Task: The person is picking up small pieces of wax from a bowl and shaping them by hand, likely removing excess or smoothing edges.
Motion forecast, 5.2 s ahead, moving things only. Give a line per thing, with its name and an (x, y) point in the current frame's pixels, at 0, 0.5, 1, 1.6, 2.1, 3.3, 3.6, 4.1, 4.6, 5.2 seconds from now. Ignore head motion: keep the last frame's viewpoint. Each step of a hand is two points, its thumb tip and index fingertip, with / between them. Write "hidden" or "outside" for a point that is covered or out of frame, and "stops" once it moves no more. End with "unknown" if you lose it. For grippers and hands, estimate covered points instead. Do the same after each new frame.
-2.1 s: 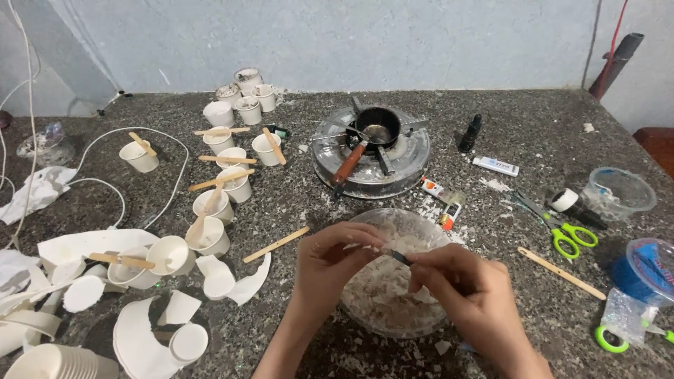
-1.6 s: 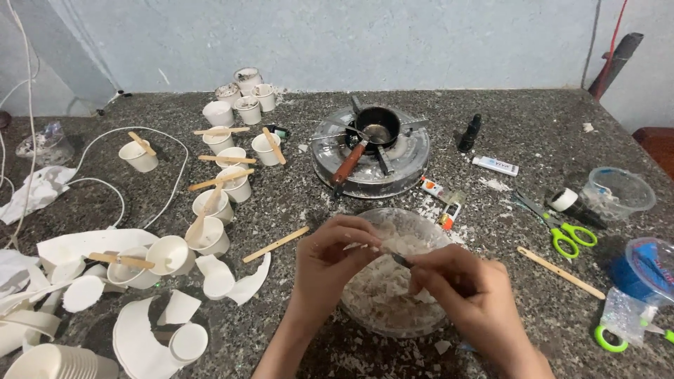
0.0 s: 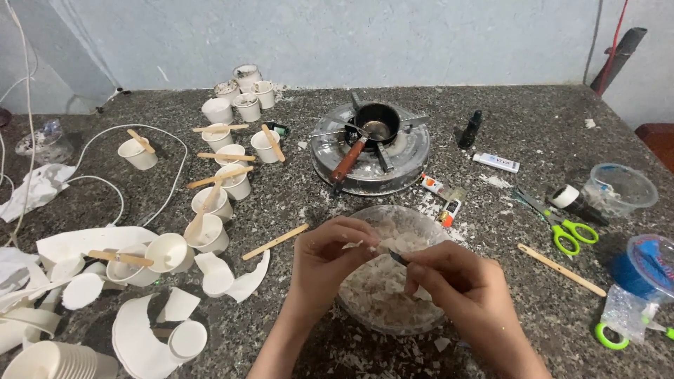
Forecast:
small dark metal blade: (399, 258) (402, 259) (410, 246) (409, 246) (398, 264) (399, 259) (400, 255) (396, 268) stops
right hand: (411, 267)/(406, 273) (415, 270)/(410, 268) (423, 259)/(412, 252) (422, 260)/(415, 254) (412, 272)/(401, 268) (414, 269)/(406, 268) (412, 266)/(401, 259) (410, 277)/(400, 271) stops

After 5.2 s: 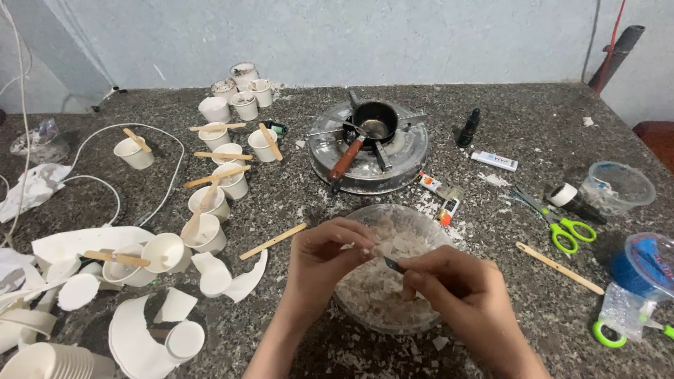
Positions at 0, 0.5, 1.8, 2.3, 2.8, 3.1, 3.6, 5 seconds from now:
small dark metal blade: (395, 265) (396, 260) (394, 270) (395, 265) (406, 250) (396, 268) (396, 263) (393, 269)
right hand: (410, 275)/(399, 269) (411, 269)/(400, 263) (410, 279)/(399, 271) (408, 273)/(396, 264) (418, 262)/(412, 262) (408, 282)/(405, 275) (410, 272)/(399, 267) (407, 280)/(402, 276)

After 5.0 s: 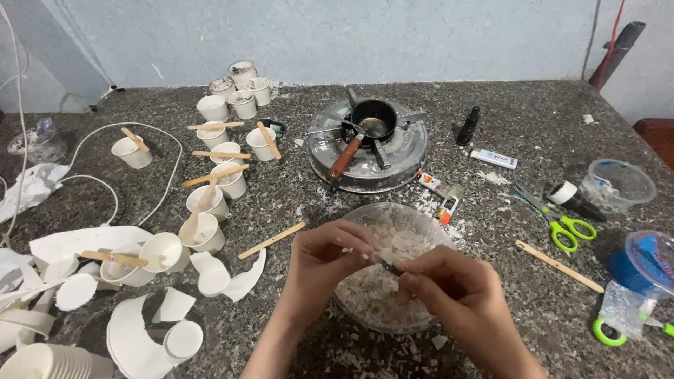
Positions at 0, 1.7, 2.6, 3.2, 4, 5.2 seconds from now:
small white wax piece: (376, 256) (352, 227) (358, 223) (367, 225) (370, 218) (381, 235)
small dark metal blade: (392, 268) hidden outside (389, 218) (394, 235) (391, 233)
left hand: (373, 256)/(370, 254) (341, 225)/(341, 222) (347, 225)/(355, 220) (357, 232)/(361, 228) (367, 231)/(370, 210) (371, 236)/(385, 224)

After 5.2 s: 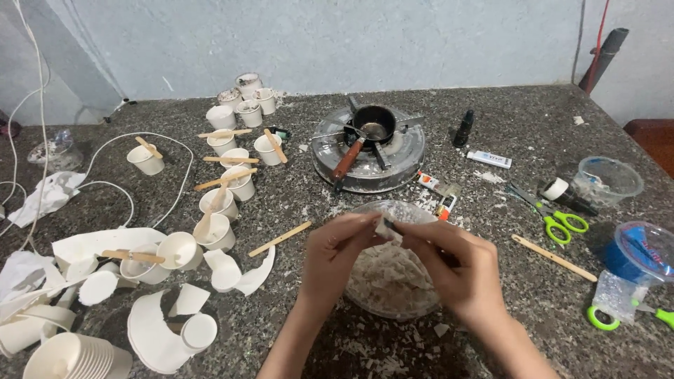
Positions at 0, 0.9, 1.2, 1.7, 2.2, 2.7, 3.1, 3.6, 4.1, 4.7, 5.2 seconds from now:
right hand: (409, 243)/(400, 225) (401, 249)/(396, 229) (408, 243)/(402, 223) (413, 242)/(403, 228) (403, 248)/(395, 228) (408, 242)/(403, 226) (402, 249)/(390, 233) (399, 251)/(393, 231) (405, 242)/(400, 226) (398, 249)/(388, 235) (407, 243)/(399, 227)

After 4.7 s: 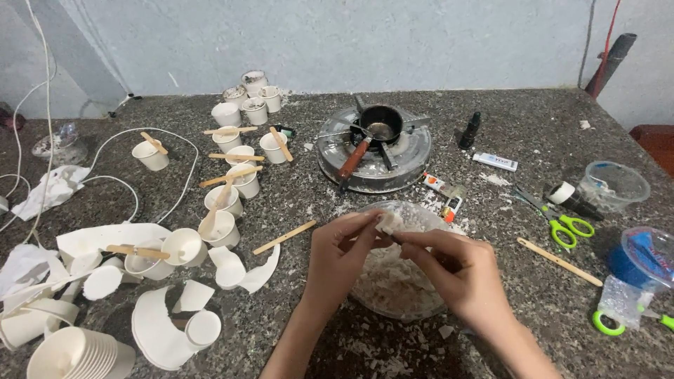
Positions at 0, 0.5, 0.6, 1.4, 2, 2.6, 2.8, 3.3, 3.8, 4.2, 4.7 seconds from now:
small dark metal blade: (396, 239) (400, 226) (428, 208) (393, 238) (396, 236) (399, 236) (408, 226) (403, 235) (402, 240) stops
left hand: (381, 225)/(389, 210) (384, 234)/(394, 219) (388, 239)/(396, 223) (378, 226)/(382, 207) (376, 225)/(383, 216) (380, 231)/(387, 221) (384, 230)/(392, 225) (382, 231)/(388, 224) stops
right hand: (405, 250)/(395, 235) (414, 244)/(406, 228) (440, 227)/(430, 209) (407, 252)/(396, 237) (410, 251)/(400, 237) (413, 251)/(400, 237) (421, 240)/(411, 230) (418, 249)/(406, 239) (417, 252)/(405, 241) (417, 255)/(405, 251) (417, 254)/(407, 245)

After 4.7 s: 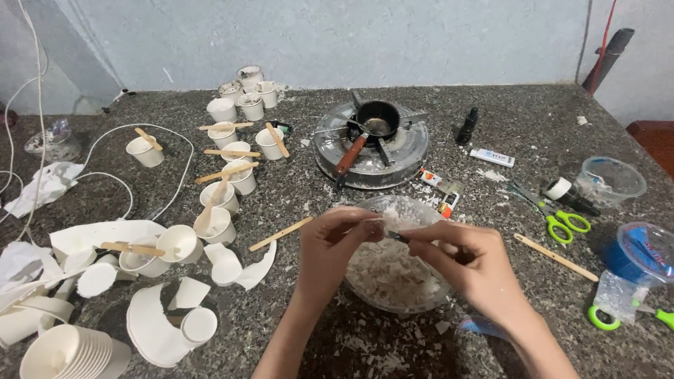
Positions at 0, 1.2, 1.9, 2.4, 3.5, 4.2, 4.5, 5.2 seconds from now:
small white wax piece: (384, 226) (387, 230) (395, 234) (396, 238) (391, 228) stops
small dark metal blade: (398, 237) (399, 236) (420, 234) (428, 236) (397, 229) (397, 232) (404, 226) (402, 226)
left hand: (374, 223)/(381, 217) (378, 229)/(385, 223) (390, 239)/(392, 227) (396, 249)/(399, 230) (389, 236)/(390, 223) (384, 236)/(388, 222) (386, 238)/(387, 231) (387, 241)/(389, 230)
right hand: (413, 249)/(403, 240) (415, 248)/(404, 241) (408, 249)/(403, 241) (405, 248)/(402, 234) (410, 243)/(397, 213) (406, 246)/(394, 212) (414, 241)/(397, 218) (414, 243)/(399, 223)

